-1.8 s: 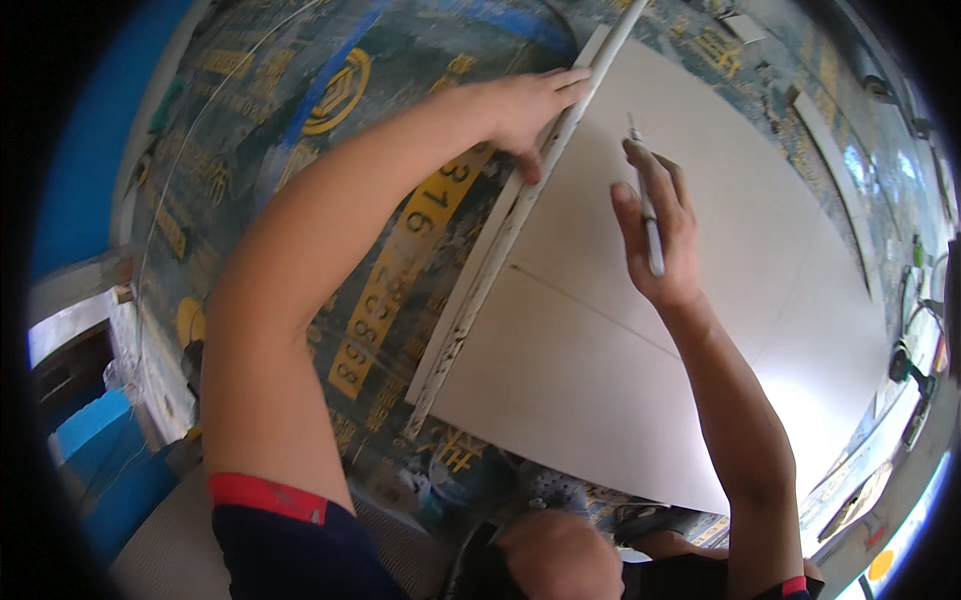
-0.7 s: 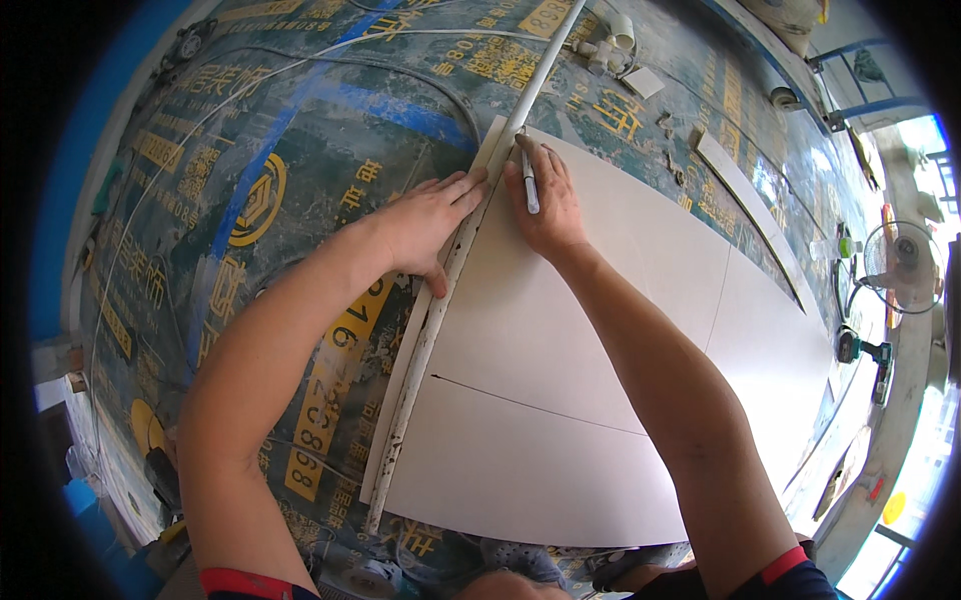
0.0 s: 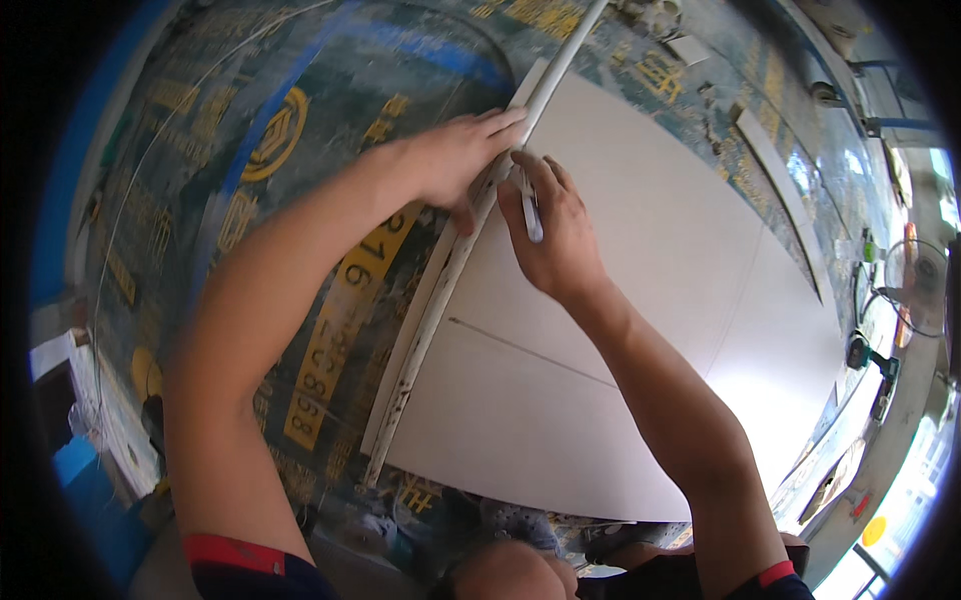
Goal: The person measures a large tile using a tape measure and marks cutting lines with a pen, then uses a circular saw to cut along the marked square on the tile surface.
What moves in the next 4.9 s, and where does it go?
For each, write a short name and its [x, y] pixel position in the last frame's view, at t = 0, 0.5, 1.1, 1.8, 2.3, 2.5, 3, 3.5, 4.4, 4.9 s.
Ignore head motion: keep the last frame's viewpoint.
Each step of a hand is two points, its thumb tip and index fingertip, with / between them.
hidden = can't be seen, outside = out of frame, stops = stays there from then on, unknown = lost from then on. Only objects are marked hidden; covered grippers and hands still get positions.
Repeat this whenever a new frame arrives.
long white straightedge strip: [468, 232] [463, 245] [445, 236] [298, 238] [433, 340] [459, 303] [476, 351] [568, 377] [588, 379] [583, 378]
white marker pen: [529, 202] [441, 408] [572, 482] [683, 478] [654, 461] [657, 461] [714, 455] [722, 430] stops
left hand: [459, 224]/[525, 125] [457, 216]/[525, 119] [455, 223]/[452, 182] [290, 277]/[296, 278] [401, 318]/[410, 317] [537, 356]/[541, 354] [544, 399]/[497, 377] [545, 372]/[464, 340] [558, 366]/[467, 334] [555, 366]/[466, 335]
right hand: [508, 194]/[521, 160] [429, 389]/[437, 344] [551, 470]/[550, 442] [663, 467]/[669, 447] [619, 473]/[639, 436] [636, 466]/[648, 442] [708, 453]/[708, 450] [715, 431]/[717, 420] stops

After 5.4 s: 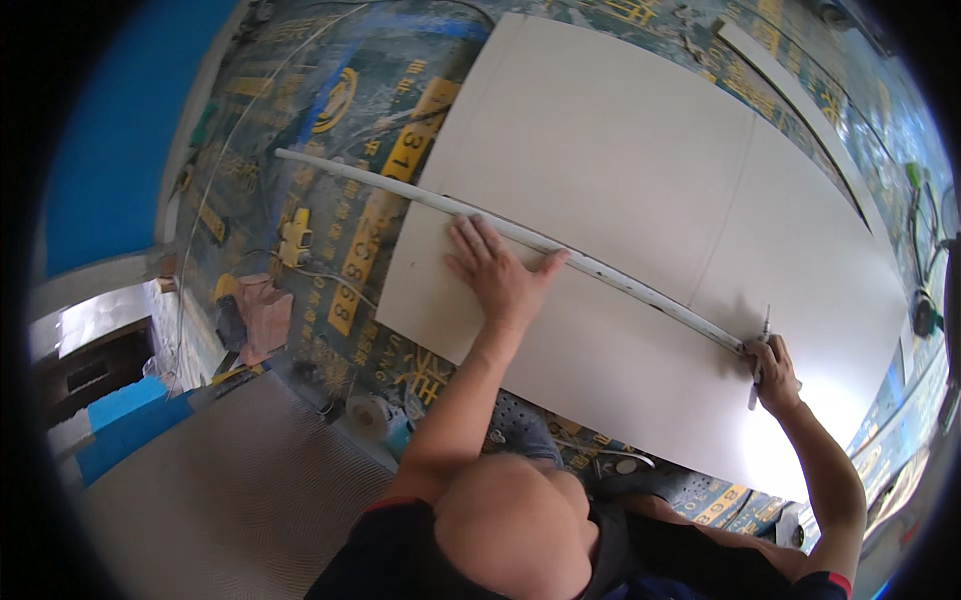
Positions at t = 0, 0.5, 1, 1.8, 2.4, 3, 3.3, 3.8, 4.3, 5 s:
long white straightedge strip: [522, 235] [521, 233] [494, 228] [470, 213] [470, 212] [470, 211] [502, 249] [591, 289] [911, 306] [824, 520]
white marker pen: [760, 363] [759, 364] [705, 314] [507, 193] [501, 198] [513, 194] [628, 254] [716, 406] [833, 467] [755, 547]
right hand: [753, 361]/[751, 348] [754, 358]/[752, 350] [678, 299]/[674, 272] [476, 198]/[473, 186] [467, 204]/[465, 193] [485, 194]/[482, 190] [603, 248]/[593, 230] [697, 403]/[711, 354] [840, 448]/[828, 442] [768, 537]/[763, 535]

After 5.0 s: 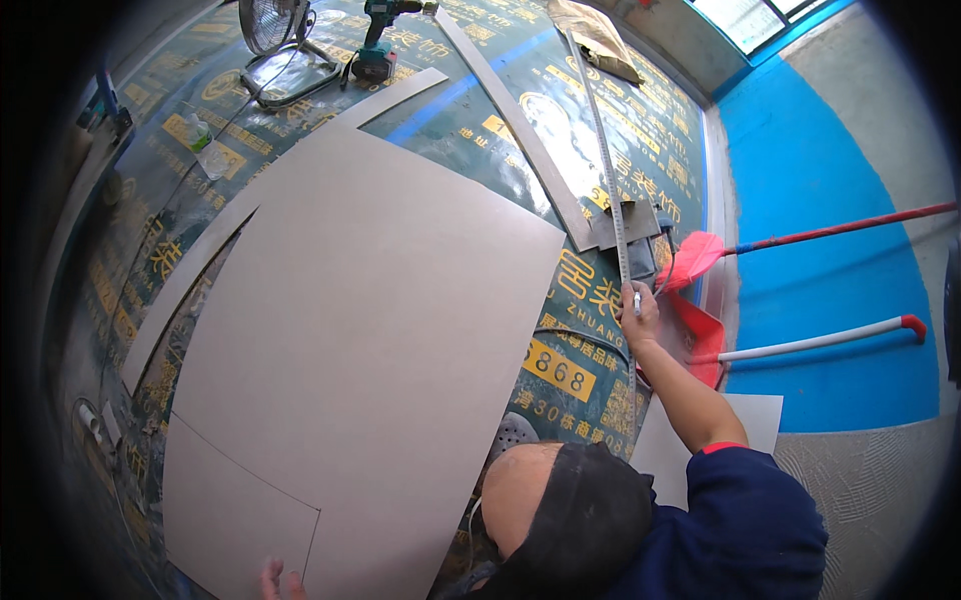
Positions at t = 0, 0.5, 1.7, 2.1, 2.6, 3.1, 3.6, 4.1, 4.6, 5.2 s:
long white straightedge strip: [614, 202] [700, 242] hidden hidden hidden hidden [668, 242] hidden hidden hidden
white marker pen: [637, 300] [703, 306] [399, 367] [362, 476] [386, 495] [420, 481] [605, 397] hidden hidden hidden
left hand: [289, 576]/[272, 562] [304, 568]/[287, 553] [422, 523]/[446, 536] [360, 518]/[356, 502] [377, 524]/[371, 510] [423, 511]/[392, 491] [398, 548]/[387, 537] [457, 592]/[465, 588] outside outside
right hand: [627, 284]/[625, 287] [690, 290]/[700, 290] [385, 365]/[375, 357] [363, 474]/[364, 469] [385, 498]/[386, 492] [424, 480]/[436, 475] [616, 366]/[625, 367] [512, 286]/[512, 282] [458, 392]/[454, 388] [442, 475]/[437, 470]

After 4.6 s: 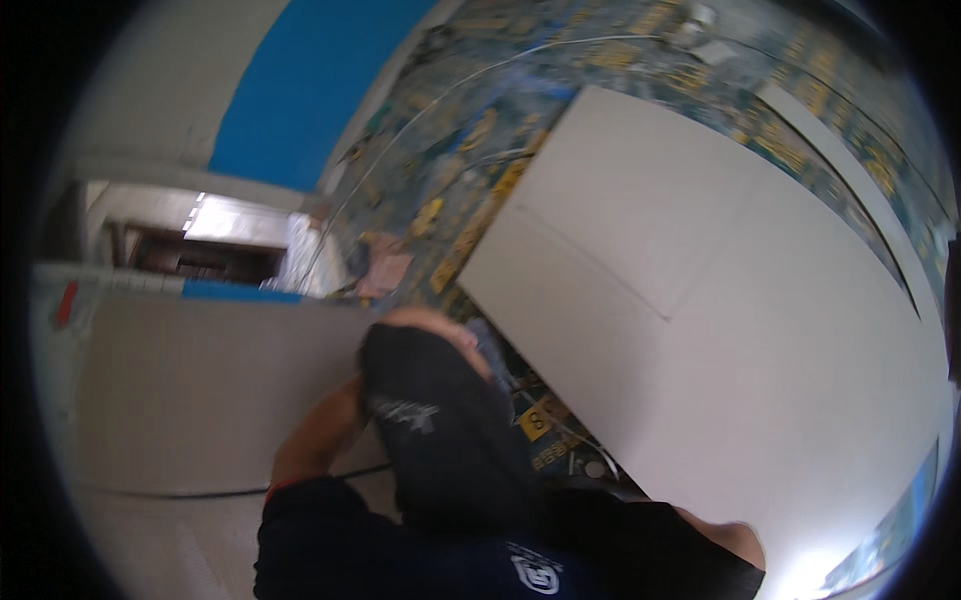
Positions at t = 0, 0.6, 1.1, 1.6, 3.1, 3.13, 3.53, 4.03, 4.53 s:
circular saw with blue handle: hidden hidden hidden [879, 434] [856, 563] [852, 533] [716, 394] [691, 451] [624, 235]
teal angle grinder: hidden [462, 367] [430, 375] hidden hidden hidden hidden hidden hidden
left hand: [450, 338]/[454, 345] [478, 395]/[471, 393] [446, 398]/[435, 395] [450, 388]/[458, 388] [495, 180]/[503, 181] [494, 177]/[501, 179] [485, 154]/[494, 154] [525, 230]/[552, 283] [508, 228]/[575, 226]
right hand: [719, 468]/[722, 464] [664, 433]/[668, 428] [800, 415]/[797, 407] [909, 443]/[898, 456] [331, 366]/[653, 358] [324, 293]/[579, 195] [400, 276]/[457, 263] [552, 406]/[573, 376] [497, 176]/[520, 157]

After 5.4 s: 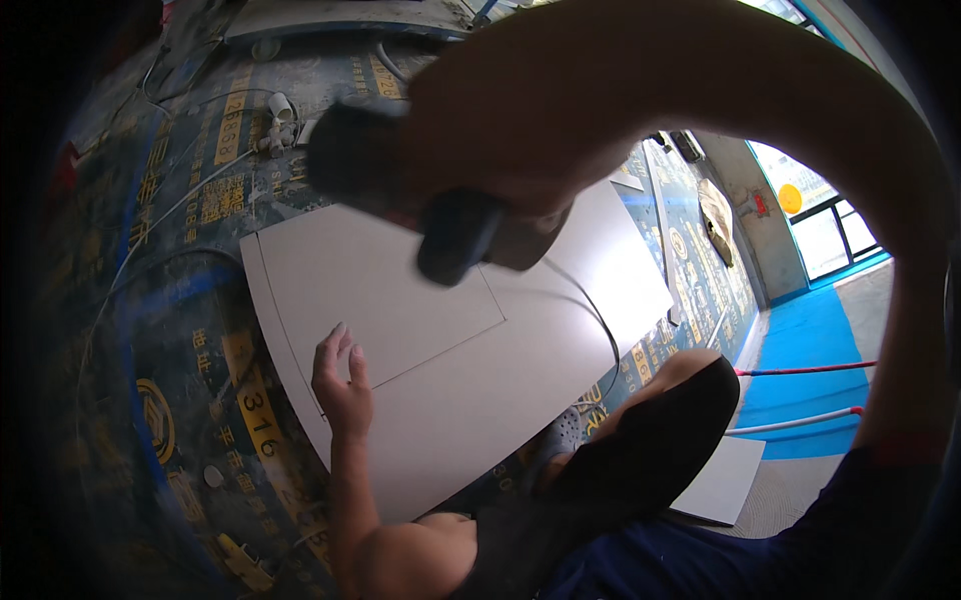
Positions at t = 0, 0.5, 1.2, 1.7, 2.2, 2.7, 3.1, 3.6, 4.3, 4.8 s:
circular saw with blue handle: [443, 187] [733, 218] [612, 215] [382, 200] [327, 240] [299, 214] [280, 206] stops
black hose: [192, 252] [192, 252] [196, 250] [186, 241] [152, 293] [169, 274] stops
left hand: [353, 348]/[342, 326] [241, 403]/[237, 397] [277, 354]/[280, 355] [213, 352]/[202, 344] [211, 448]/[205, 435] [268, 316]/[272, 321] stops
right hand: [510, 201]/[440, 189] [752, 188]/[753, 187] [650, 169]/[641, 181] [424, 134]/[395, 149] [362, 180]/[348, 187] [324, 198]/[320, 194] [307, 208]/[305, 204] [301, 205]/[300, 204] stops

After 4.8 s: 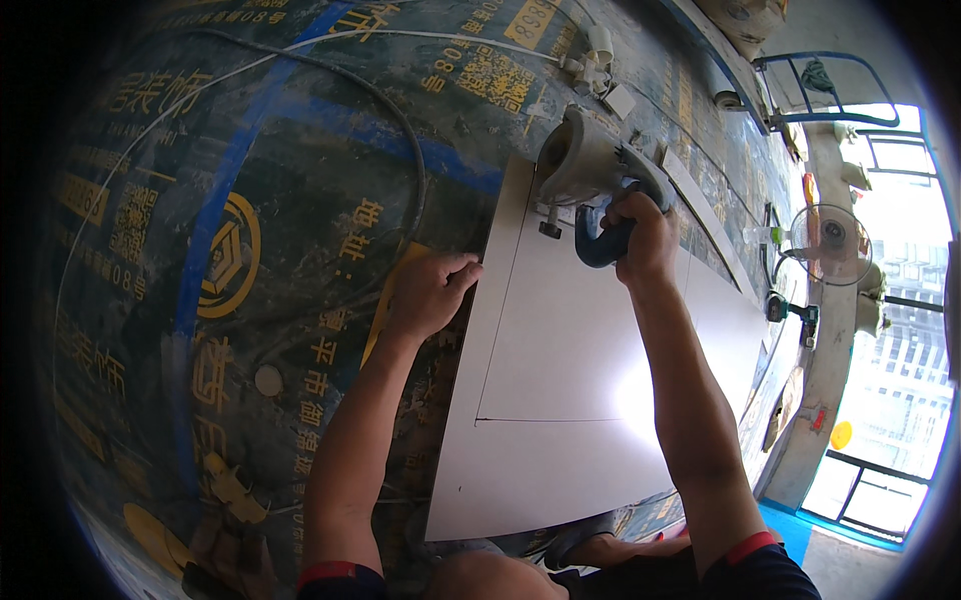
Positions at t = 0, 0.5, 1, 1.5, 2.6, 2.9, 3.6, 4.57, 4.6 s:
circular saw with blue handle: [596, 177] [594, 178] [595, 180] [594, 181] [591, 187] [590, 188] [589, 190] [587, 202] [586, 202]

